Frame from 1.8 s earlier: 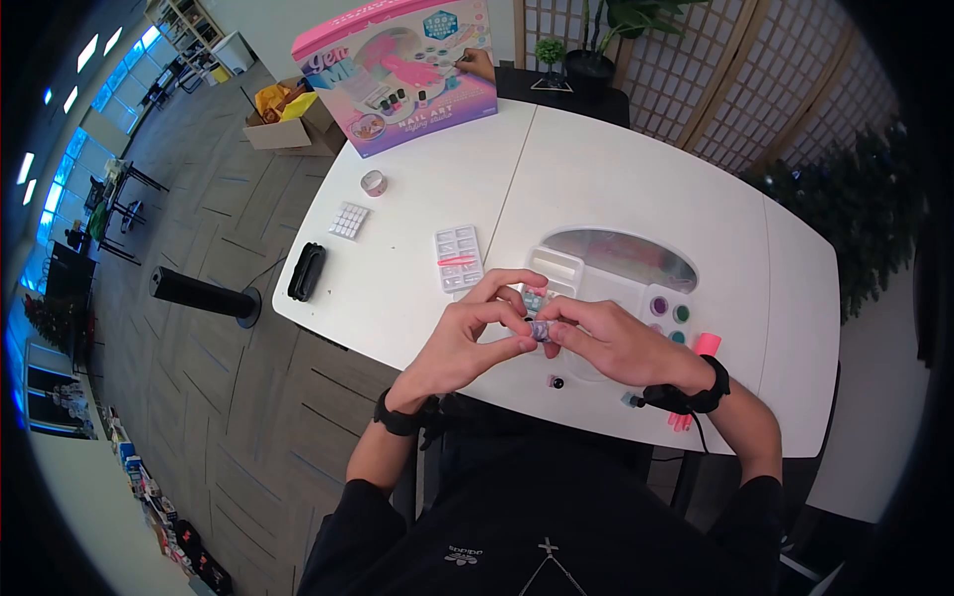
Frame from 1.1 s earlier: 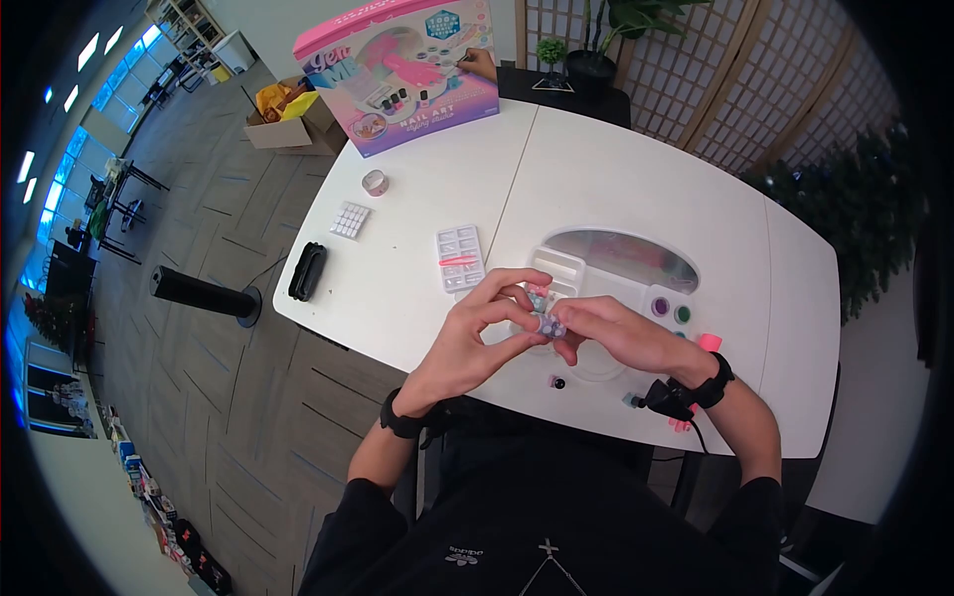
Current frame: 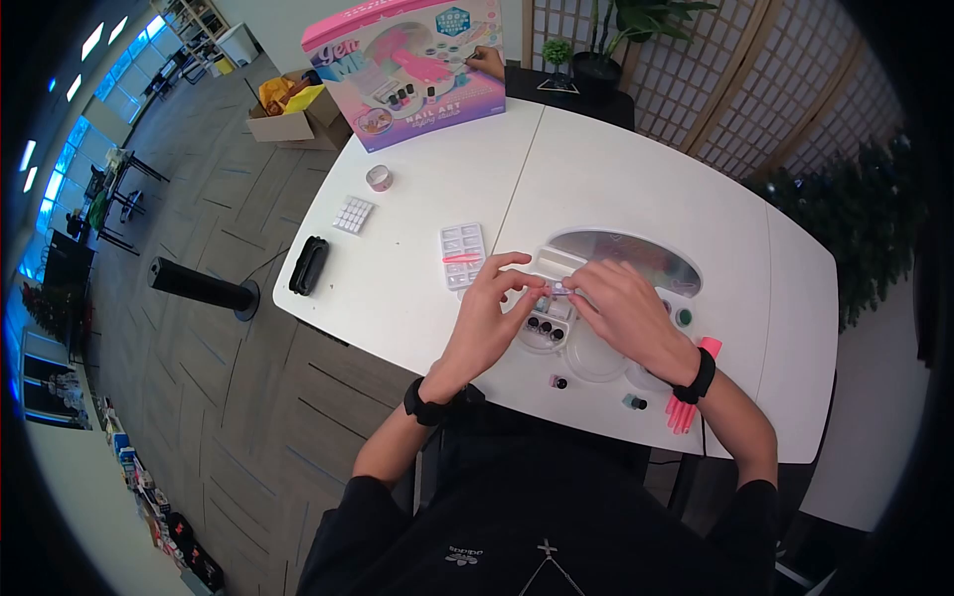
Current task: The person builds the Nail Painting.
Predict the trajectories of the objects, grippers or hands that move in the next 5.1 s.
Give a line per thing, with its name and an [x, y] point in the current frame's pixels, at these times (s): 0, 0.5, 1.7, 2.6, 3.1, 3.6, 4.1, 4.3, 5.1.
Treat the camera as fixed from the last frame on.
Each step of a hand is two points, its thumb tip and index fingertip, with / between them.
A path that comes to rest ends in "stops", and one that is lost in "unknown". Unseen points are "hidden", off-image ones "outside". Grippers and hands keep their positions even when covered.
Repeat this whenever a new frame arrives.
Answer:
small clear pot of purple nail gems: [558, 289] [556, 300] [558, 308] [558, 311] [558, 311] hidden hidden hidden hidden
clear plastic compartment lid: hidden hidden hidden [579, 302] [556, 292] [552, 299] stops
left hand: [539, 294]/[541, 287] [516, 306]/[520, 296] [466, 335]/[474, 311] [459, 340]/[452, 285] [524, 318]/[524, 250] [528, 317]/[539, 256] [499, 296]/[508, 256] [505, 307]/[520, 283] [451, 278]/[457, 259]
right hand: [576, 299]/[577, 289] [576, 306]/[569, 298] [571, 314]/[576, 302] [588, 312]/[589, 297] [585, 319]/[590, 287] [578, 326]/[585, 294] [576, 326]/[586, 297] [576, 324]/[588, 298] [570, 320]/[583, 292]

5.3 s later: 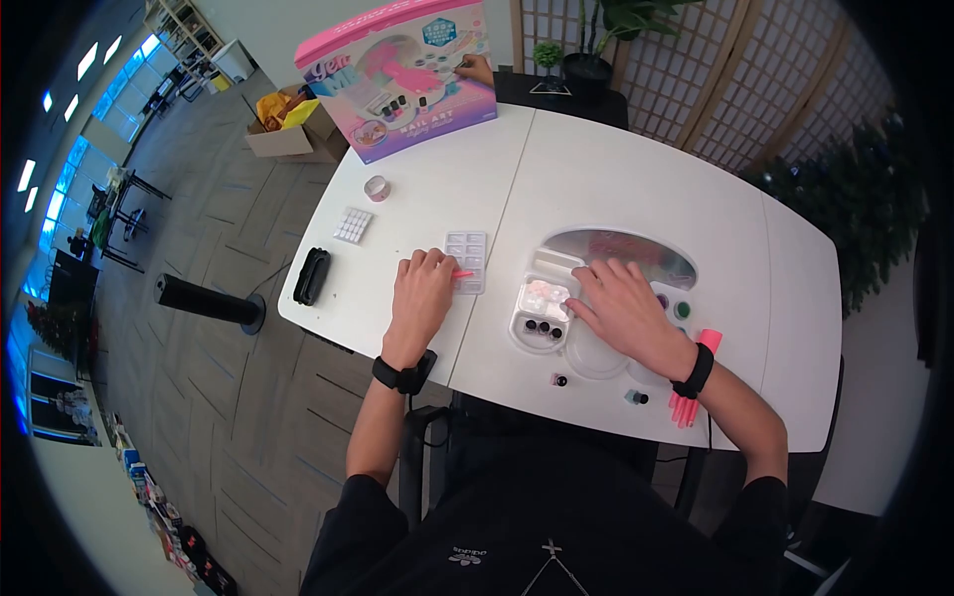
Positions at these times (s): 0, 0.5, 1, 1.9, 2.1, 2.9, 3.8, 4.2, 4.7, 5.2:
thin pink nail tools: [461, 274] [556, 291] [559, 266] [560, 265] [560, 266] [559, 266] [559, 265] [558, 267] stops
left hand: [449, 278]/[452, 268] [543, 297]/[546, 285] [546, 276]/[546, 214] [548, 270]/[546, 205] [549, 272]/[548, 207] [544, 269]/[548, 207] [548, 276]/[556, 213] [547, 274]/[556, 213] [477, 246]/[479, 201] [461, 298]/[465, 223]
right hand: [573, 304]/[585, 284] [564, 300]/[576, 291] [580, 276]/[586, 270] [585, 284]/[585, 267] [588, 284]/[587, 268] [574, 289]/[582, 280] [585, 291]/[579, 282] stops

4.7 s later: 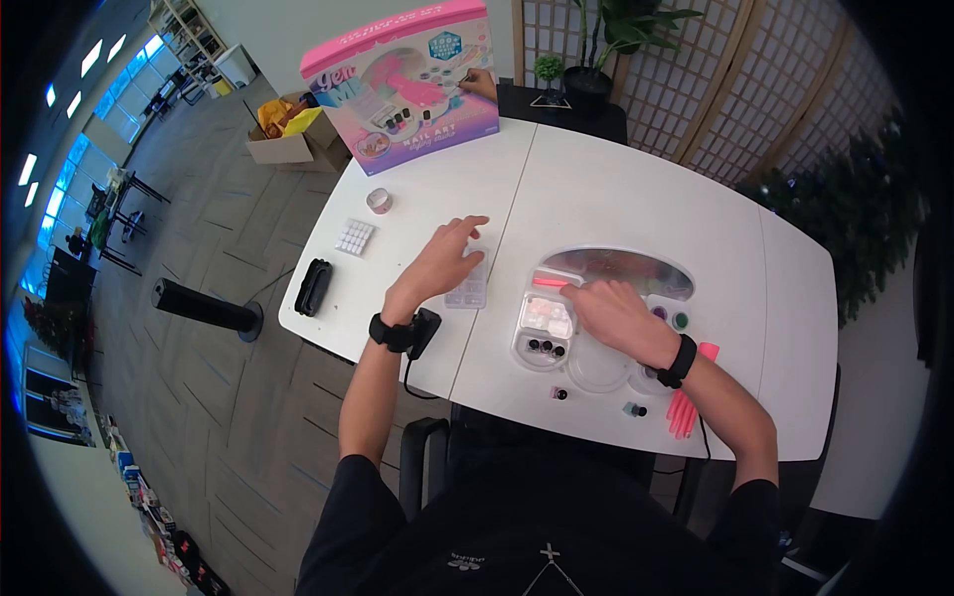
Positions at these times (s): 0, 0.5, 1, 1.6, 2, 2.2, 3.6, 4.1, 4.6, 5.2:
clear compartment tray of false nails: [467, 283] [472, 276] [540, 266] [558, 270] stops
pink practice hand: [692, 393] [692, 393] [692, 393] [692, 393] [692, 393] [692, 393] [692, 393] [694, 387] [700, 350] [618, 332]
left hand: [479, 261]/[482, 216] [462, 311]/[467, 238] [532, 306]/[545, 234] [536, 268]/[535, 255] [539, 270]/[539, 262] [538, 271]/[534, 256] [310, 292]/[294, 271] [433, 286]/[430, 254] [621, 328]/[630, 305] [617, 312]/[606, 308]
right hand: [587, 305]/[581, 300] [591, 303]/[580, 293] [560, 285]/[562, 285] [585, 285]/[589, 276] [592, 329]/[588, 319] [592, 332]/[585, 319] [740, 404]/[738, 386] [692, 390]/[712, 375] [703, 346]/[701, 327] [637, 315]/[633, 316]

